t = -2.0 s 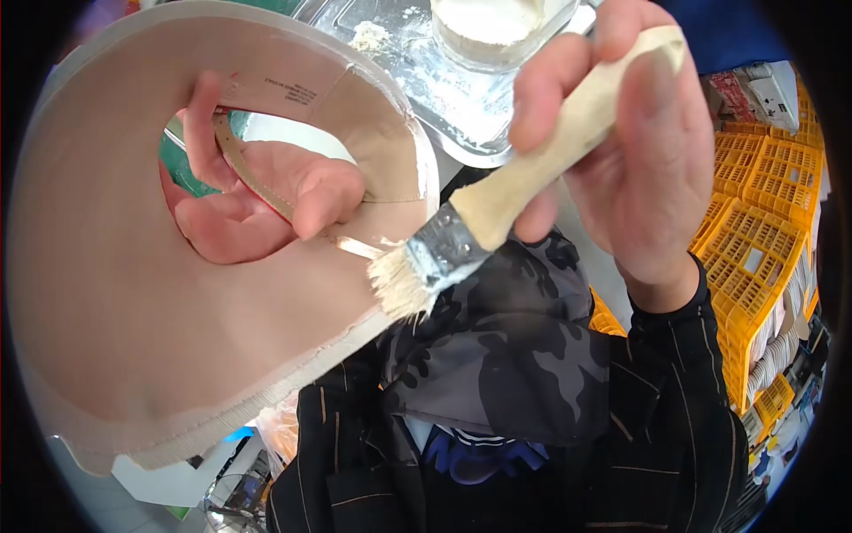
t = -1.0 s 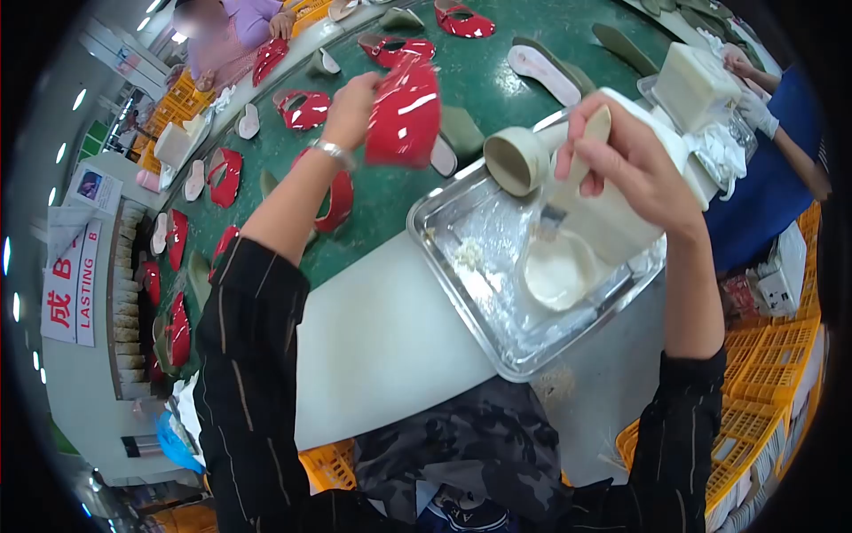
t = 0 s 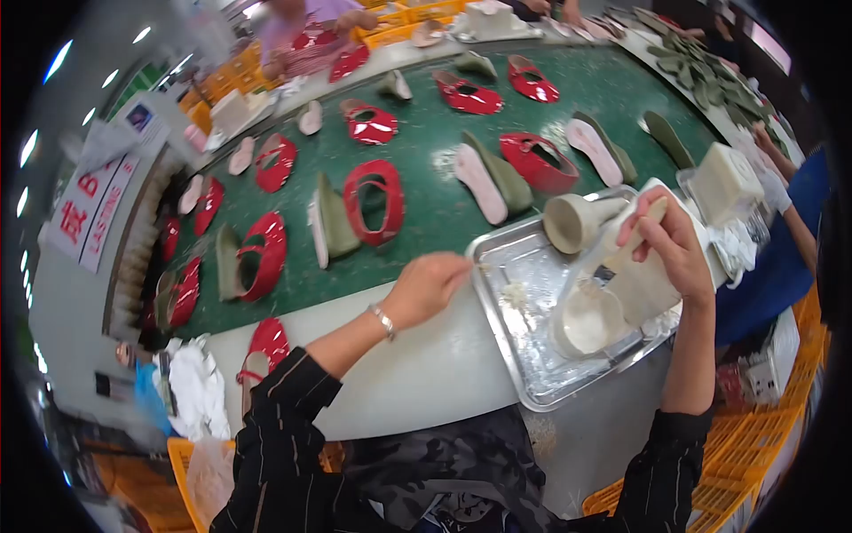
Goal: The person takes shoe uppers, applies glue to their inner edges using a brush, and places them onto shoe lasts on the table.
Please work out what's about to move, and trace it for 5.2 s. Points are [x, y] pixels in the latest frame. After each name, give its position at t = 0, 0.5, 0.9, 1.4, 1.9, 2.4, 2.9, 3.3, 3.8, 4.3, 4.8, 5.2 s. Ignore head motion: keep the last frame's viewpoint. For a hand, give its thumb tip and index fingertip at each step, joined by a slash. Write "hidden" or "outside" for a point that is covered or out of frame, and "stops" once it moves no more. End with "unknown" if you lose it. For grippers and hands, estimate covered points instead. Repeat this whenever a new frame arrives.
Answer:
wooden glue brush: [626, 245] [614, 253] [609, 257] [613, 334] [623, 337] [630, 344] [629, 335] [642, 332] [666, 336] [674, 317] [663, 321] [639, 342]
red patent shoe upper: [264, 357] [271, 380] [283, 366] [350, 389] [441, 397] [492, 377] [482, 368] [469, 365] [492, 360] [521, 329] [525, 300] [505, 284]
left hand: [463, 277]/[467, 267] [245, 395]/[249, 376] [250, 386]/[254, 375] [336, 365]/[370, 372] [479, 368]/[495, 381] [541, 361]/[545, 379] [533, 348]/[537, 366] [518, 336]/[526, 348] [501, 336]/[532, 333] [531, 333]/[555, 303] [545, 329]/[558, 280] [550, 331]/[550, 266]
right hand: [643, 217]/[640, 212] [644, 209]/[641, 207] [645, 208]/[640, 209] [630, 339]/[628, 327] [642, 332]/[636, 320] [639, 352]/[656, 328] [638, 343]/[645, 321] [661, 336]/[658, 317] [689, 345]/[690, 326] [693, 315]/[697, 302] [678, 324]/[689, 307] [642, 342]/[653, 326]

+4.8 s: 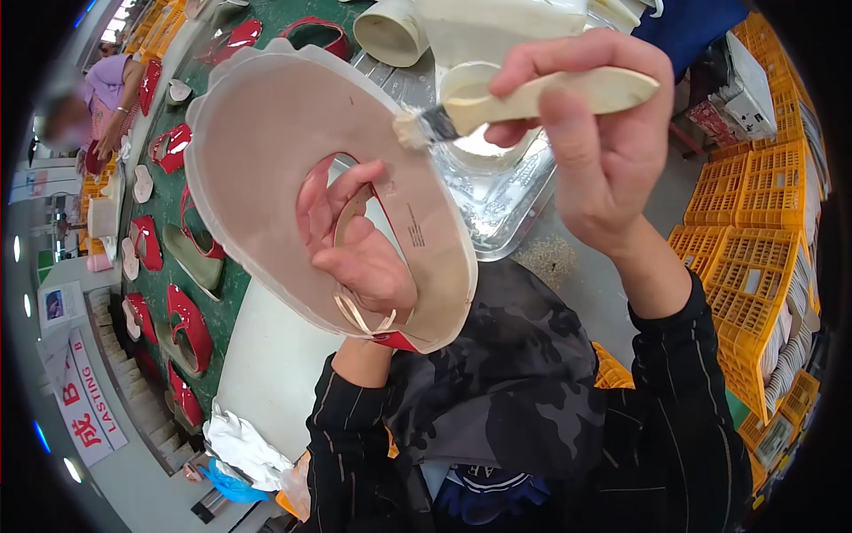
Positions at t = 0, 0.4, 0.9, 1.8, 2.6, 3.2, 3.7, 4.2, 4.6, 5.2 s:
wooden glue brush: [522, 103] [509, 164] [476, 208] [454, 226] [427, 239] [505, 89] [550, 102] stops
red patent shoe upper: [333, 200] [290, 215] [277, 281] [240, 318] [191, 298] [234, 257] [234, 284] [236, 255] outside outside
left hand: [307, 263]/[314, 164] [298, 272]/[270, 167] [300, 331]/[203, 241] [305, 378]/[198, 341] [262, 353]/[164, 282] [207, 263]/[196, 224] [211, 274]/[202, 238] [243, 262]/[201, 242] [300, 187]/[284, 172] [304, 168]/[289, 157]
right hand: [563, 92]/[569, 44] [511, 164]/[513, 121] [517, 137]/[508, 121] [474, 163]/[477, 149] [436, 223]/[444, 173] [548, 99]/[580, 67] [595, 141]/[586, 124] [341, 307]/[326, 318] outside outside

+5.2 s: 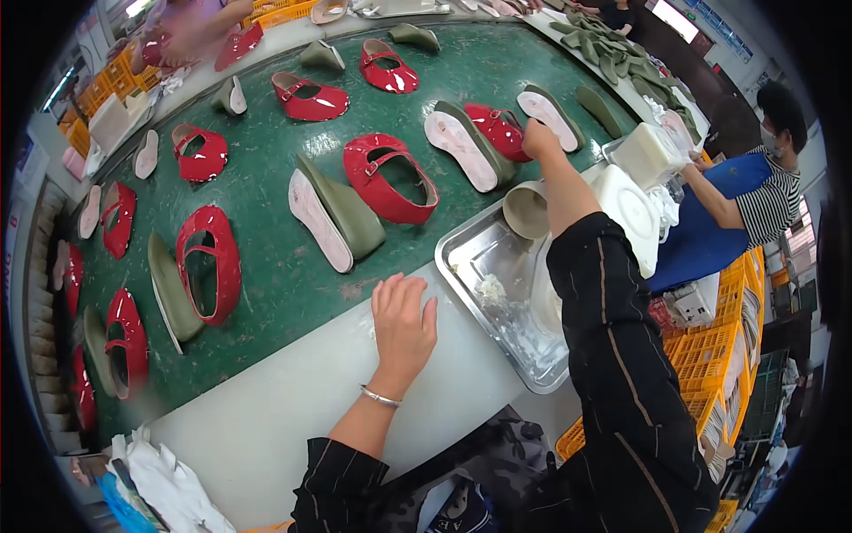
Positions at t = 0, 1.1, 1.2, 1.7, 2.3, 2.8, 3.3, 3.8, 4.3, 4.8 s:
red patent shoe upper: [498, 132] [517, 151] stops
left hand: [431, 301]/[424, 285] [465, 314]/[443, 270] [465, 309]/[439, 264] [460, 303]/[427, 266] [420, 253]/[406, 256] [450, 281]/[426, 254] [459, 283]/[437, 252] [512, 321]/[461, 263] [471, 282]/[448, 247] [505, 303]/[458, 257]
right hand: [523, 137]/[530, 132] [372, 320]/[380, 293] [371, 319]/[379, 292] [369, 307]/[383, 288] [376, 308]/[386, 289] [379, 310]/[392, 287] [390, 310]/[401, 284] [395, 305]/[404, 281] [397, 297]/[399, 267] [406, 302]/[414, 277]

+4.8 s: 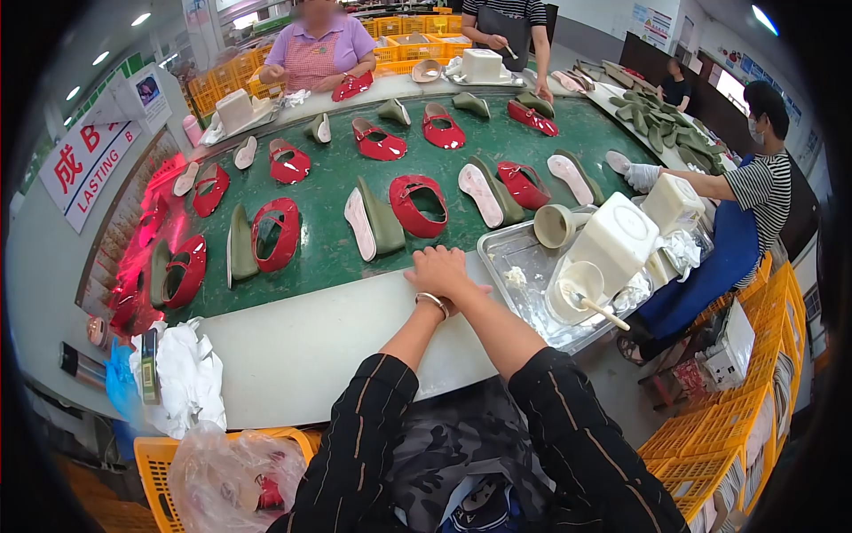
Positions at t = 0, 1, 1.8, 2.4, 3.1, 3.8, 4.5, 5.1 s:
left hand: [489, 294]/[457, 253] [474, 281]/[468, 253] [495, 297]/[476, 250] [491, 280]/[482, 250] [496, 282]/[485, 250] [507, 280]/[490, 246] [516, 278]/[496, 245] [518, 278]/[498, 245]
right hand: [408, 276]/[421, 263] [418, 272]/[423, 249] [424, 274]/[436, 263] [430, 273]/[441, 261] [436, 271]/[448, 260] [443, 268]/[454, 257] [448, 266]/[458, 254] [452, 268]/[461, 257]

